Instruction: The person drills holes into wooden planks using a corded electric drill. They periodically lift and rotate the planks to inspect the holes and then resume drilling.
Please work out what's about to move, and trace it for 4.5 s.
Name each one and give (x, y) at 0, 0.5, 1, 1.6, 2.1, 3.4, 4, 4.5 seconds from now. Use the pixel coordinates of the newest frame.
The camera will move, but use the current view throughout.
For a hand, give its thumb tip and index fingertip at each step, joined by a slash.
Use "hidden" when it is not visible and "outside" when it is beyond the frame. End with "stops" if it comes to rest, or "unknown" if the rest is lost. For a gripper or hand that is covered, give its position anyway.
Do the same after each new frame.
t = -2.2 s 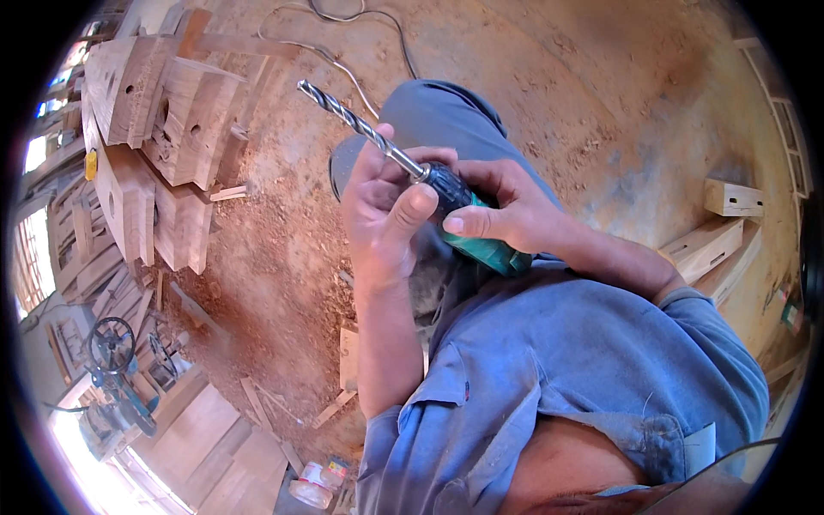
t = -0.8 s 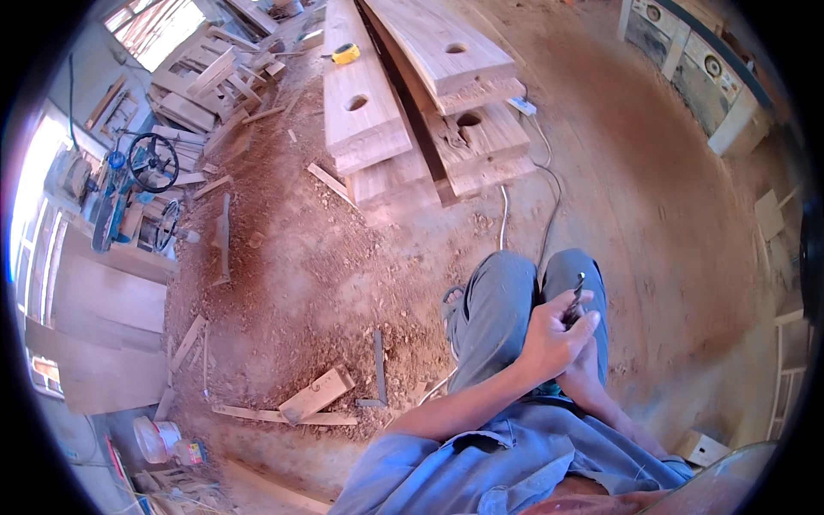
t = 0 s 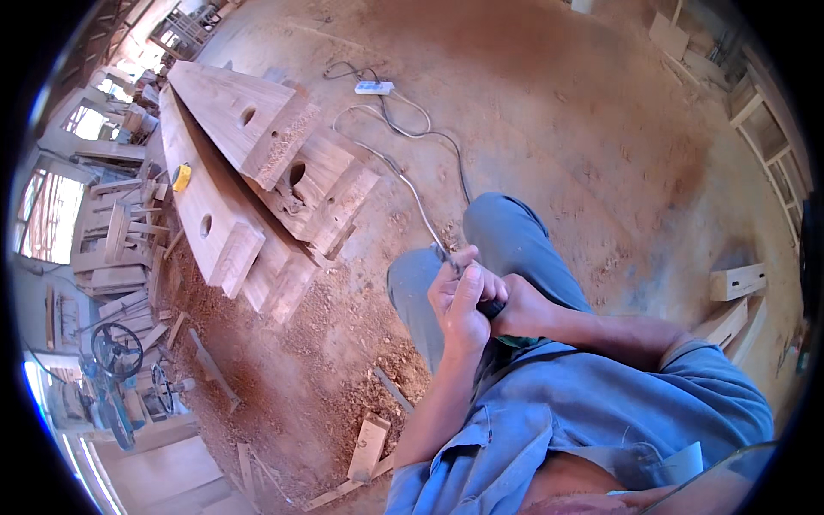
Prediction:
teal corded electric drill: (496, 313) (503, 270) (489, 267) (481, 256) stops
left hand: (468, 272)/(475, 252) (342, 378)/(329, 372) (345, 368)/(332, 368) (300, 354)/(294, 353) (212, 223)/(208, 219) (302, 144)/(284, 123) (336, 182)/(326, 158) (262, 345)/(254, 342)
right hand: (483, 326)/(484, 315) (500, 244)/(498, 237) (482, 251)/(477, 246) (433, 174)/(427, 175) (365, 161)/(351, 148) (333, 148)/(320, 143) (328, 139)/(322, 131) (396, 208)/(387, 202)

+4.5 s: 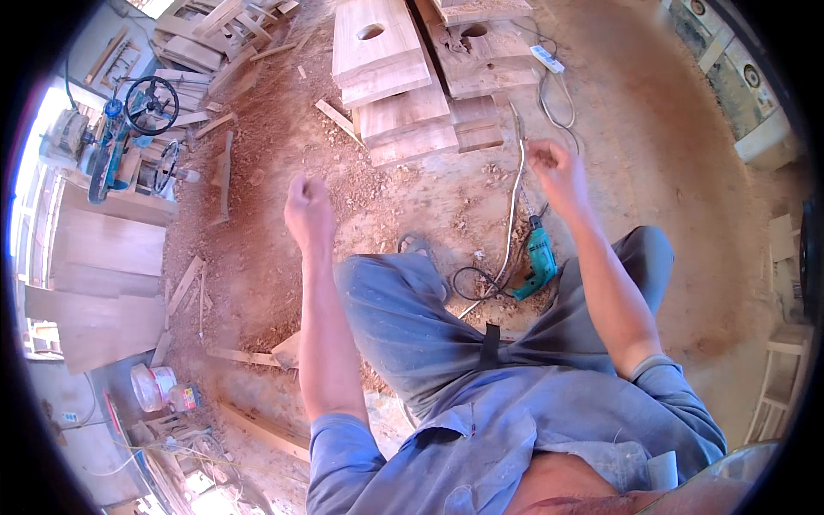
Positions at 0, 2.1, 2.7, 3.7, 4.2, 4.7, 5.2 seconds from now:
metal try square: hidden (389, 312) (322, 216) (364, 127) (354, 97) (310, 38) (348, 40)
left hand: (318, 177)/(308, 170) (394, 336)/(385, 340) (333, 227)/(338, 235) (373, 135)/(385, 139) (353, 87)/(356, 102) (289, 16)/(311, 30) (345, 38)/(358, 59)
right hand: (531, 159)/(527, 149) (402, 26)/(407, 14) (380, 50)/(378, 36) (375, 49)/(374, 41) (377, 47)/(374, 38) (378, 44)/(369, 37) (519, 104)/(517, 72)

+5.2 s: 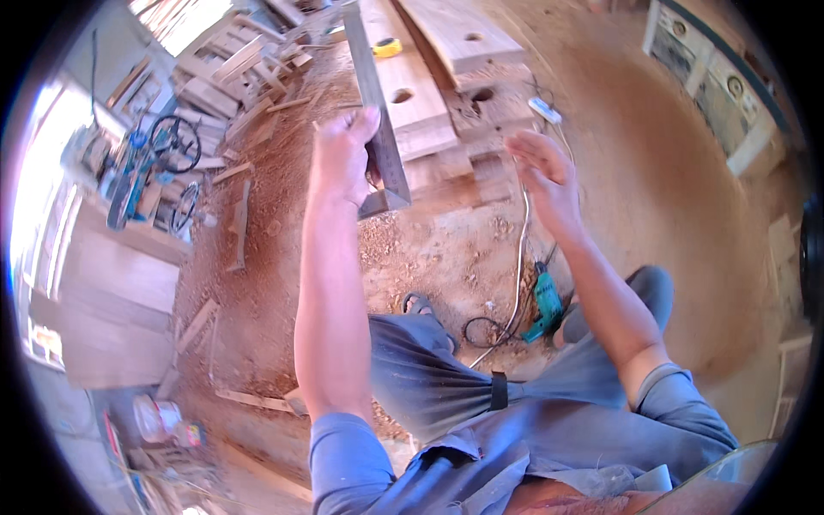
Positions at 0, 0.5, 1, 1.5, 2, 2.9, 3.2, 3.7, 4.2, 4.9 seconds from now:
metal try square: (375, 109) (547, 219) (492, 243) (487, 261) (468, 259) (450, 247) (446, 235) (417, 250) (367, 249) (361, 261)
left hand: (372, 107)/(383, 127) (549, 236)/(553, 245) (487, 282)/(480, 268) (459, 271)/(456, 277) (439, 269)/(437, 268) (426, 253)/(419, 258) (423, 244)/(416, 245) (389, 261)/(385, 259) (348, 269)/(344, 264) (344, 284)/(338, 284)
right hand: (519, 162)/(515, 133) (576, 206)/(562, 206) (618, 226)/(612, 218) (574, 321)/(575, 318) (523, 416)/(522, 421) (543, 368)/(535, 354) (609, 390)/(609, 382) (550, 387)/(546, 382) (653, 314)/(657, 293) (584, 258)/(580, 265)

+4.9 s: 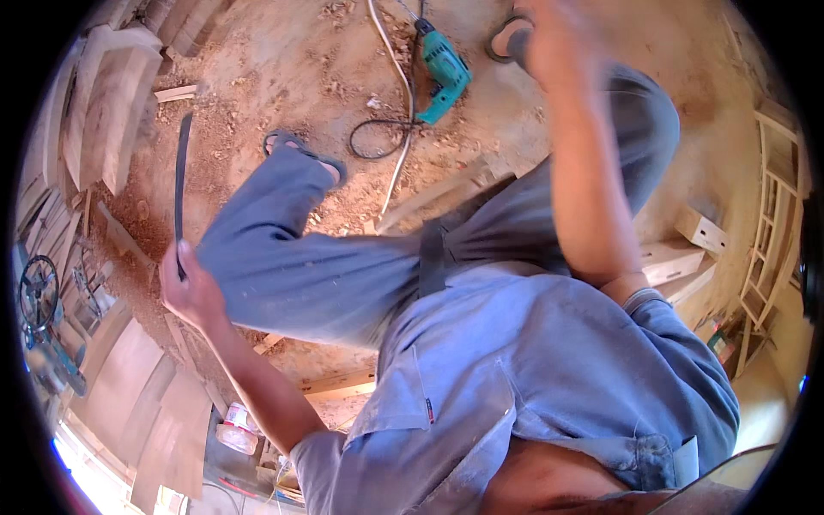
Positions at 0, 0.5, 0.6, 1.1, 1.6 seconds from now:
teal corded electric drill: (443, 67) (444, 59) (431, 33) outside outside
metal try square: (179, 200) (162, 253) (159, 254) (152, 245) (349, 176)
left hand: (181, 245)/(181, 245) (177, 288)/(187, 290) (174, 287)/(187, 290) (168, 280)/(181, 283) (309, 199)/(303, 201)
right hand: outside/(486, 9) (440, 83)/(443, 86) (429, 63)/(431, 62) outside (475, 109)/(463, 73)

